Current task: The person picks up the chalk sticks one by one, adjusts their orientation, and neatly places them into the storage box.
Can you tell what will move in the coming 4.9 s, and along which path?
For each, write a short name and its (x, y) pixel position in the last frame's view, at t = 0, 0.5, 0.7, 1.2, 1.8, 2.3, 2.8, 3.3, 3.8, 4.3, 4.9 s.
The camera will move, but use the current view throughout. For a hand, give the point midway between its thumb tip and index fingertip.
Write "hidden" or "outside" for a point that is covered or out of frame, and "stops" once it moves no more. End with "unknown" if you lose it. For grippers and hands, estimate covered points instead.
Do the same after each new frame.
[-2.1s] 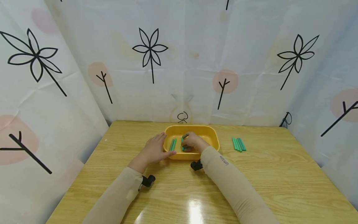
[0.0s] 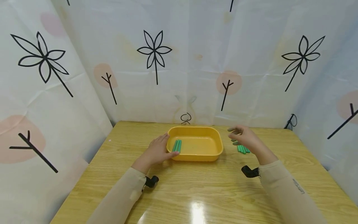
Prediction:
green chalk stick: (248, 151) (248, 151) (248, 151) (248, 151) (248, 151) (247, 146) (247, 146) (250, 150) (249, 148) (245, 140) (232, 131)
right hand: (228, 133) (239, 137) (242, 137) (245, 138) (247, 140) (246, 142) (246, 144) (249, 149) (248, 145) (243, 137) (230, 128)

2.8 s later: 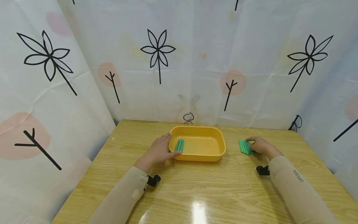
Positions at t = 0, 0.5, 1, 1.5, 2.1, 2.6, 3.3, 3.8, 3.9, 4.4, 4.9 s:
green chalk stick: (251, 147) (254, 151) (253, 149) (248, 141) (235, 132) (219, 129) (200, 131) (191, 137) (191, 139) (190, 144) (188, 145)
right hand: (250, 145) (252, 150) (251, 146) (247, 138) (233, 129) (217, 126) (198, 128) (190, 135) (189, 137) (188, 143) (187, 143)

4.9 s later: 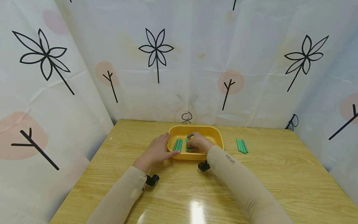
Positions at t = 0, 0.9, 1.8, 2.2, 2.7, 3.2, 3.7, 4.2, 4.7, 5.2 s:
right hand: (186, 142) (192, 137) (211, 134) (221, 133) (234, 133) (244, 134) (247, 136) (244, 141) (245, 145) (247, 148)

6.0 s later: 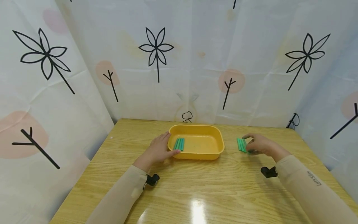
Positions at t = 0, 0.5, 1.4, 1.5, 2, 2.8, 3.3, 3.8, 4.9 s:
green chalk stick: (246, 146) (241, 137) (219, 127) (216, 127) (203, 130) (193, 138) (191, 143) (188, 145) (185, 145)
right hand: (244, 143) (238, 135) (216, 125) (213, 125) (200, 127) (190, 136) (189, 142) (188, 142) (202, 136)

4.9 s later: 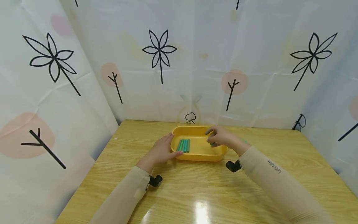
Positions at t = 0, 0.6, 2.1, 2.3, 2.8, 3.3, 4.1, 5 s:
green chalk stick: (248, 147) (248, 147) (248, 147) (248, 147) (247, 146) (247, 148) (250, 153) (243, 139)
right hand: (205, 138) (226, 136) (248, 139) (248, 140) (246, 142) (247, 144) (248, 150) (240, 135)

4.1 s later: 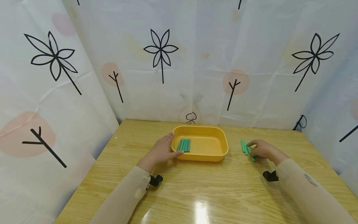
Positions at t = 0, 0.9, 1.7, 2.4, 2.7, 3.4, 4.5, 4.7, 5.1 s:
green chalk stick: (251, 154) (244, 139) (217, 133) (200, 140) (197, 142) (195, 146) (191, 145) stops
right hand: (249, 151) (241, 136) (215, 130) (198, 137) (195, 141) (194, 142) (213, 132) (220, 131) (237, 133)

